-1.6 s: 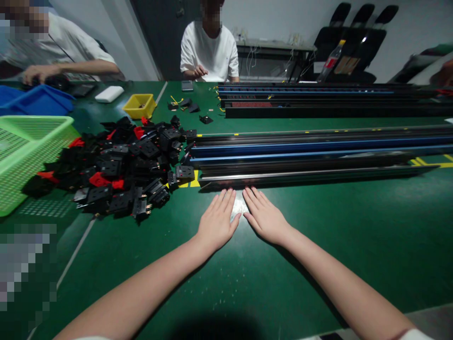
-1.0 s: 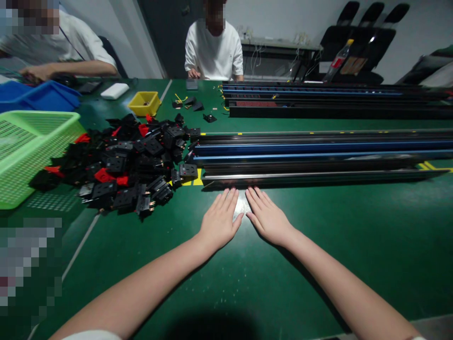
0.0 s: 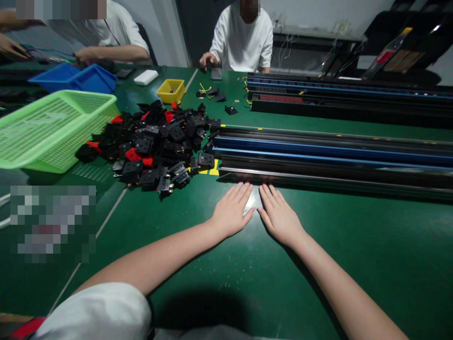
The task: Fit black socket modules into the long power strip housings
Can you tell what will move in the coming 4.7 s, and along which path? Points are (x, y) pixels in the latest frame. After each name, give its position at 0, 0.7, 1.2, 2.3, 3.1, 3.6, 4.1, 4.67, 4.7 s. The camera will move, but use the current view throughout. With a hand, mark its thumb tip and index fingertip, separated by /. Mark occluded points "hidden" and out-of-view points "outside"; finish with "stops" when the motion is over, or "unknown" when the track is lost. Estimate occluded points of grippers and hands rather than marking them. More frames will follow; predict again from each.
black socket module: (206, 161) (206, 161) (206, 161) hidden (208, 160) (206, 159) (214, 151) (213, 165) (212, 166)
left hand: (256, 210)/(253, 187) (255, 210)/(253, 187) (255, 210)/(253, 187) (224, 167)/(216, 169) (208, 165)/(204, 152) (208, 165)/(205, 152) (216, 154)/(203, 145) (211, 155)/(212, 149) (211, 156)/(213, 150)

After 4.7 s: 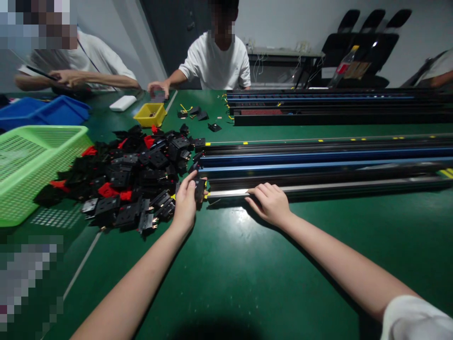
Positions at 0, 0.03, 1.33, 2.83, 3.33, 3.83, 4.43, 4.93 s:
black socket module: (200, 190) (199, 190) (207, 187) (225, 187) (240, 185) (257, 185) stops
left hand: (196, 180)/(198, 172) (196, 180)/(198, 172) (205, 183)/(205, 175) (221, 186)/(216, 187) (218, 187)/(216, 187) stops
right hand: (247, 200)/(249, 194) (247, 200)/(249, 194) (247, 199)/(248, 194) (229, 221)/(223, 193) (244, 214)/(237, 189) (255, 210)/(252, 188) (250, 212)/(250, 189) (254, 208)/(251, 187)

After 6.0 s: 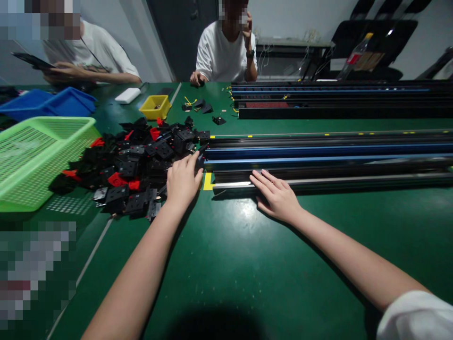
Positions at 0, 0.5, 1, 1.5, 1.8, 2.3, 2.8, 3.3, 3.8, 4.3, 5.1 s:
black socket module: hidden hidden hidden (190, 165) (201, 160) (203, 173) (208, 181) (208, 180) (209, 179) stops
left hand: (201, 170)/(198, 153) (204, 173)/(205, 161) (203, 172)/(202, 160) (195, 163)/(195, 152) (197, 163)/(199, 155) (197, 168)/(198, 161) (204, 176)/(207, 171) (202, 174)/(205, 168) (201, 173)/(205, 169) (204, 175)/(209, 169) (207, 176)/(208, 166)

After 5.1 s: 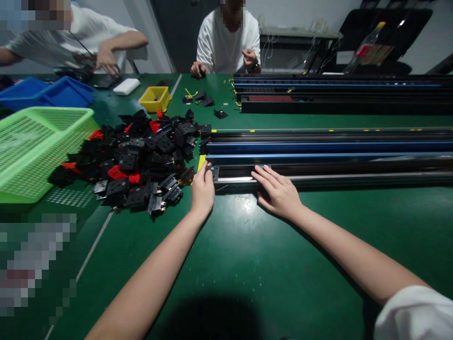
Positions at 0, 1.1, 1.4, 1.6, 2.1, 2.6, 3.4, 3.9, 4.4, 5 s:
black socket module: (262, 170) (262, 170) (263, 171) (262, 171) (263, 171) (263, 171) (265, 172) (266, 172) (274, 174) (274, 173)
black socket module: (214, 174) (221, 175) (231, 174) (239, 173) (248, 174) (249, 174) (251, 175) (252, 174) (260, 174) (260, 174)
long black power strip housing: (334, 177) (336, 177) (336, 177) (336, 177) (336, 178) (336, 178) (340, 178) (336, 180) (301, 180) (311, 179)
left hand: (209, 170)/(210, 161) (225, 173)/(218, 161) (226, 175)/(217, 161) (235, 181)/(229, 169) (243, 190)/(244, 170) (244, 188)/(246, 168) (244, 189)/(246, 169) (243, 190)/(246, 169) (244, 186)/(240, 171) (199, 168)/(199, 161)
right hand: (261, 193)/(253, 173) (261, 192)/(253, 173) (262, 193)/(253, 172) (261, 193)/(254, 172) (260, 196)/(254, 175) (259, 195)/(253, 175) (258, 196)/(254, 174) (259, 196)/(254, 174) (261, 194)/(263, 172) (262, 195)/(260, 172)

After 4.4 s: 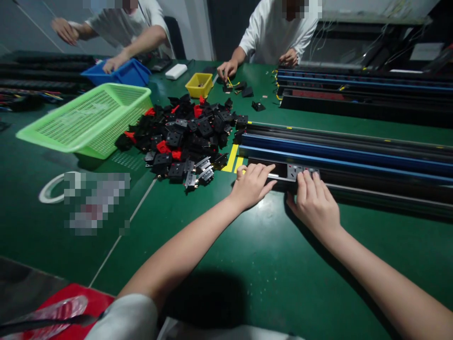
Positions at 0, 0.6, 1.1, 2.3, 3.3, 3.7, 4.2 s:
black socket module: (220, 161) (220, 159) (220, 156) (228, 163) (238, 159) (242, 166) (243, 166)
long black power strip housing: (347, 188) (361, 189) (361, 189) (361, 189) (361, 189) (383, 193) (355, 188)
left hand: (276, 182)/(274, 166) (235, 155)/(236, 148) (222, 156)/(220, 154) (228, 167)/(224, 164) (248, 154)/(242, 152) (242, 156)/(245, 157) (241, 156)/(246, 155)

